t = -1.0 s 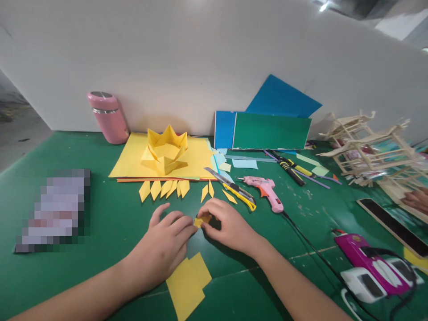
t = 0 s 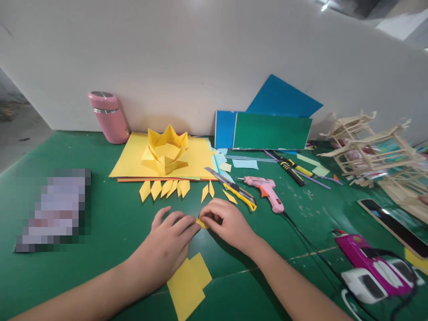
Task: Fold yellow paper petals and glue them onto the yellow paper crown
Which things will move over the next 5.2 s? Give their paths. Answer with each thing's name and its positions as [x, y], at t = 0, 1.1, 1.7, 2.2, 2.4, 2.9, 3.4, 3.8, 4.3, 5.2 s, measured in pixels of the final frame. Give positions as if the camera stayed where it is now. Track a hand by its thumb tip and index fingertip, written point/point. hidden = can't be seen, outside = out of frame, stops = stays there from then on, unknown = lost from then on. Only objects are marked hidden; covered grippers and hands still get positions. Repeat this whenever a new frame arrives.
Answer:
folded yellow paper petal: [201, 223] [201, 224] [200, 220] [200, 221] [200, 223] [198, 227] [195, 227] [196, 228] [199, 224] [193, 225]
left hand: [184, 236]/[201, 231] [186, 235]/[200, 231] [183, 235]/[202, 229] [186, 234]/[203, 229] [186, 235]/[203, 229] [191, 233]/[201, 239] [195, 229]/[196, 234] [196, 225]/[192, 232] [201, 221]/[195, 228] [200, 226]/[191, 231]
right hand: [203, 217]/[202, 223] [207, 221]/[205, 230] [203, 220]/[202, 225] [207, 222]/[206, 223] [207, 223]/[205, 226] [205, 227]/[205, 231] [204, 226]/[203, 232] [201, 226]/[203, 232] [202, 222]/[208, 228] [197, 225]/[200, 228]

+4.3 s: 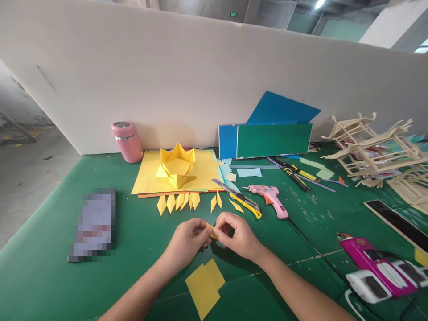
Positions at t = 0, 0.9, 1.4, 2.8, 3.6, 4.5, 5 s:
folded yellow paper petal: [213, 233] [207, 234] [209, 235] [206, 239] [208, 239] [212, 242] [214, 235]
left hand: [214, 231]/[210, 237] [214, 236]/[206, 239] [211, 232]/[206, 240] [209, 233]/[204, 242] [211, 229]/[207, 246] [216, 234]/[209, 243] [217, 228]/[210, 238]
right hand: [215, 231]/[220, 236] [211, 234]/[214, 237] [212, 233]/[215, 246] [208, 237]/[211, 241] [214, 240]/[218, 244] [212, 242]/[216, 242] [211, 236]/[218, 236]

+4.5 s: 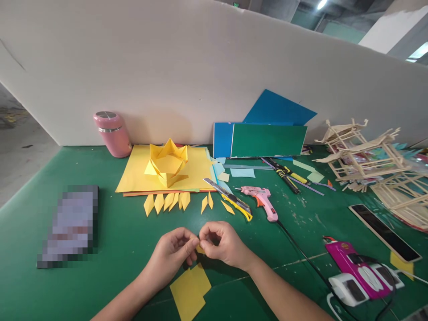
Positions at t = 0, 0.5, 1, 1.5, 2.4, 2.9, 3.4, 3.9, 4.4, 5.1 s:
folded yellow paper petal: [200, 247] [202, 240] [201, 232] [198, 229] [199, 231] [200, 229] [200, 229] [201, 229] [204, 228] [205, 224]
left hand: [204, 239]/[197, 248] [206, 233]/[198, 242] [198, 222]/[191, 234] [201, 225]/[193, 236] [201, 228]/[193, 240] [202, 227]/[191, 242] [203, 229]/[196, 242] [204, 234]/[195, 241] [201, 236]/[195, 242] [200, 235]/[194, 236]
right hand: [200, 246]/[204, 247] [200, 240]/[206, 240] [199, 235]/[196, 234] [203, 232]/[199, 237] [203, 232]/[199, 240] [201, 235]/[199, 240] [203, 234]/[203, 235] [199, 233]/[207, 228] [198, 233]/[212, 222] [201, 227]/[216, 220]

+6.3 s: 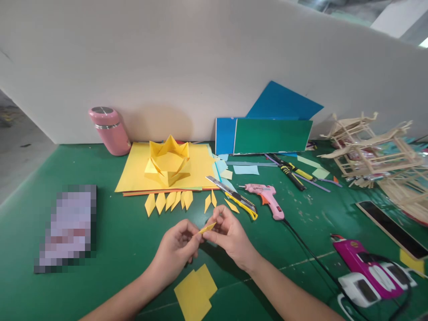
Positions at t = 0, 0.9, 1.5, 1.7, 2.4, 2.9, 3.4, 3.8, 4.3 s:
folded yellow paper petal: [207, 228] [209, 228] [209, 227] [209, 225] [211, 230] [201, 237] [204, 241] [202, 238] [201, 240]
right hand: [203, 234]/[215, 222] [204, 234]/[210, 223] [205, 237]/[203, 221] [204, 231]/[203, 229] [204, 235]/[212, 235] [204, 236]/[205, 239] [200, 237]/[206, 241] [200, 237]/[208, 242] [204, 240]/[208, 247]

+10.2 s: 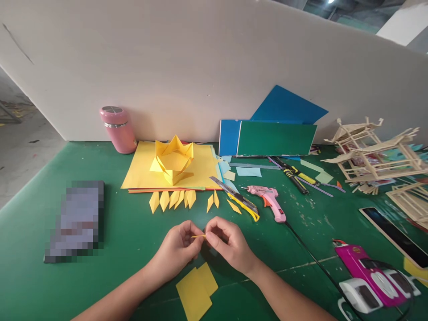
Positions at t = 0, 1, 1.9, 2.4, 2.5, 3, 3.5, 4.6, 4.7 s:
folded yellow paper petal: [199, 236] [210, 220] [225, 203] stops
small yellow paper square: [207, 279] [207, 279] [207, 279] [204, 263] [200, 247] [210, 223] [209, 222] [203, 225] [204, 225]
spare yellow paper pieces: [193, 296] [193, 296] [198, 296] [201, 270] [195, 250] [198, 239] [211, 309] stops
left hand: [209, 238]/[200, 241] [204, 232]/[200, 239] [206, 262]/[216, 264] [209, 265]/[206, 271] [206, 247]/[203, 248] [201, 234]/[195, 226] [198, 226]/[192, 230] [200, 234]/[198, 233] [200, 232]/[197, 237]
right hand: [205, 232]/[210, 239] [220, 219]/[215, 225] [213, 231]/[205, 232] [214, 229]/[205, 232] [214, 229]/[204, 230] [216, 220]/[218, 219] [215, 221]/[215, 218] [208, 229]/[211, 233] [207, 231]/[211, 233]

